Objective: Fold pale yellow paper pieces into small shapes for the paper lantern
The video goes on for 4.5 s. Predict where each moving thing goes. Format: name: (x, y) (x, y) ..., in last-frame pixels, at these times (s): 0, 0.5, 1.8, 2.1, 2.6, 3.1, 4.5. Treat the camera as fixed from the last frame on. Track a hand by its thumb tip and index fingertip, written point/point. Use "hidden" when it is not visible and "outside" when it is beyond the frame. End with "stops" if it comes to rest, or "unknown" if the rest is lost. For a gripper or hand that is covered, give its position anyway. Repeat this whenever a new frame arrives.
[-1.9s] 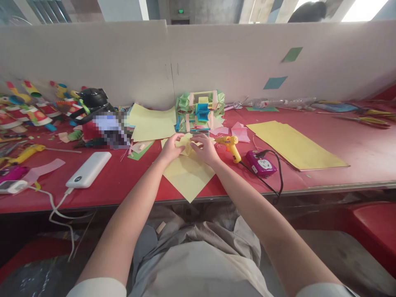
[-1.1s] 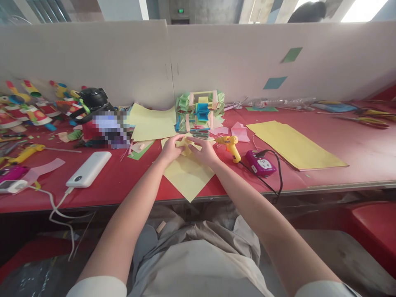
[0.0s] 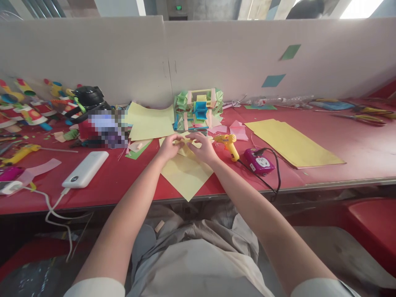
left hand: (184, 143)/(184, 140) (189, 144)/(185, 143) (181, 151)/(182, 153) (183, 152)/(184, 150) (186, 149)/(185, 151) (184, 145)/(183, 148) (181, 152)/(186, 151)
right hand: (188, 143)/(185, 138) (186, 142)/(188, 144) (191, 154)/(187, 155) (188, 152)/(187, 155) (188, 148)/(188, 149) (186, 144)/(188, 146) (190, 152)/(188, 152)

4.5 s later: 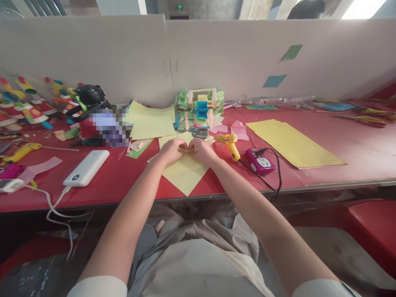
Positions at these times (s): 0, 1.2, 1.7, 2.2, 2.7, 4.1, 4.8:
left hand: (182, 151)/(186, 151) (184, 148)/(183, 152) (184, 149)/(182, 152) (184, 149)/(180, 152) (185, 149)/(180, 150) (186, 142)/(186, 144) (186, 140)/(186, 144)
right hand: (191, 152)/(189, 151) (189, 147)/(191, 150) (189, 147)/(191, 149) (190, 148)/(191, 149) (190, 149)/(191, 148) (190, 143)/(187, 145) (189, 141)/(187, 143)

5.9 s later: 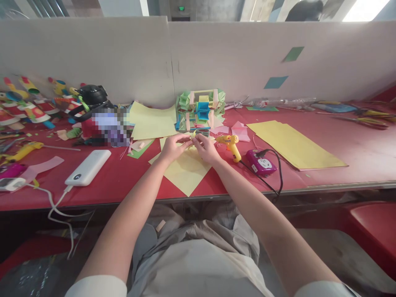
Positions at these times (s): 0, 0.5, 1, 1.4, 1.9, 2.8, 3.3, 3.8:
small folded pale yellow paper piece: (191, 139) (193, 141) (193, 141) (192, 142) (190, 151) (188, 154) (191, 156) (191, 152)
left hand: (193, 142)/(192, 137) (190, 144)/(195, 134) (190, 143)/(196, 134) (188, 137)/(191, 137) (190, 143)/(188, 144) (187, 150)/(185, 151) (189, 152)/(188, 154) (189, 148)/(187, 149)
right hand: (193, 138)/(195, 145) (195, 142)/(196, 145) (197, 138)/(199, 144) (194, 140)/(194, 143) (190, 142)/(191, 147) (187, 143)/(194, 153) (187, 144)/(190, 151) (189, 141)/(194, 148)

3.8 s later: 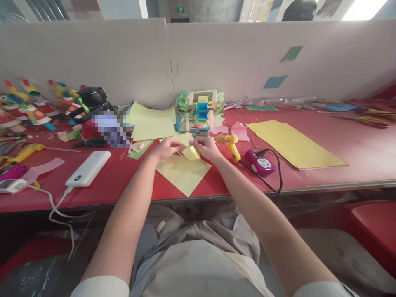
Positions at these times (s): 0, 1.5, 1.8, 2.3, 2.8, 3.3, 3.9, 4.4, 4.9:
small folded pale yellow paper piece: (191, 153) (187, 142) (188, 140) (188, 146) (189, 144) (189, 143) stops
left hand: (188, 148)/(187, 149) (188, 141)/(184, 141) (188, 142)/(182, 137) (187, 145)/(185, 141) (188, 141)/(187, 143) (189, 141)/(188, 141) (188, 141)/(185, 135) stops
right hand: (189, 141)/(194, 148) (188, 142)/(193, 144) (188, 141)/(194, 139) (189, 141)/(191, 142) (189, 140)/(190, 142) (190, 140)/(193, 140) (189, 141)/(194, 142) stops

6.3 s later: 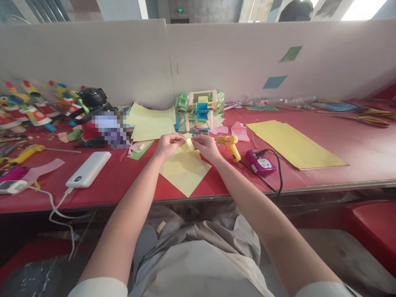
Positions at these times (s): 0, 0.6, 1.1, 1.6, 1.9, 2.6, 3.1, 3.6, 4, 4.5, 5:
small folded pale yellow paper piece: (188, 144) (186, 152) (187, 156) (188, 157) (189, 155) (192, 145) (190, 146) (190, 145) (189, 145) (188, 148) (188, 149)
left hand: (187, 140)/(186, 140) (184, 147)/(184, 146) (183, 153)/(181, 150) (186, 154)/(181, 149) (185, 153)/(182, 149) (188, 144)/(185, 141) (186, 142)/(185, 141) (189, 143)/(186, 143) (187, 144)/(185, 140) (189, 144)/(188, 143) (191, 146)/(191, 146)
right hand: (190, 141)/(191, 141) (189, 146)/(188, 147) (187, 149)/(187, 150) (186, 149)/(188, 155) (188, 148)/(188, 152) (194, 136)/(194, 142) (192, 137)/(193, 142) (192, 138)/(191, 142) (191, 139)/(190, 142) (190, 142)/(191, 145) (188, 143)/(193, 148)

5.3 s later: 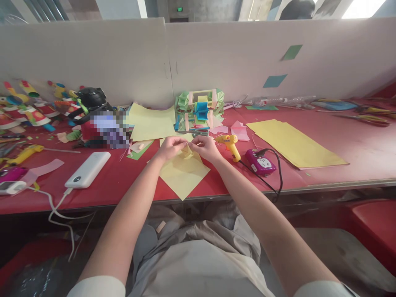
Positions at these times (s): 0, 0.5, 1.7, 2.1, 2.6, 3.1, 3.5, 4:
small folded pale yellow paper piece: (187, 149) (185, 148) (181, 141) (183, 143) (186, 147) (188, 152) stops
left hand: (190, 144)/(189, 144) (187, 141)/(186, 143) (179, 133)/(177, 137) (181, 134)/(180, 137) (185, 142)/(185, 144) (188, 149)/(186, 148) stops

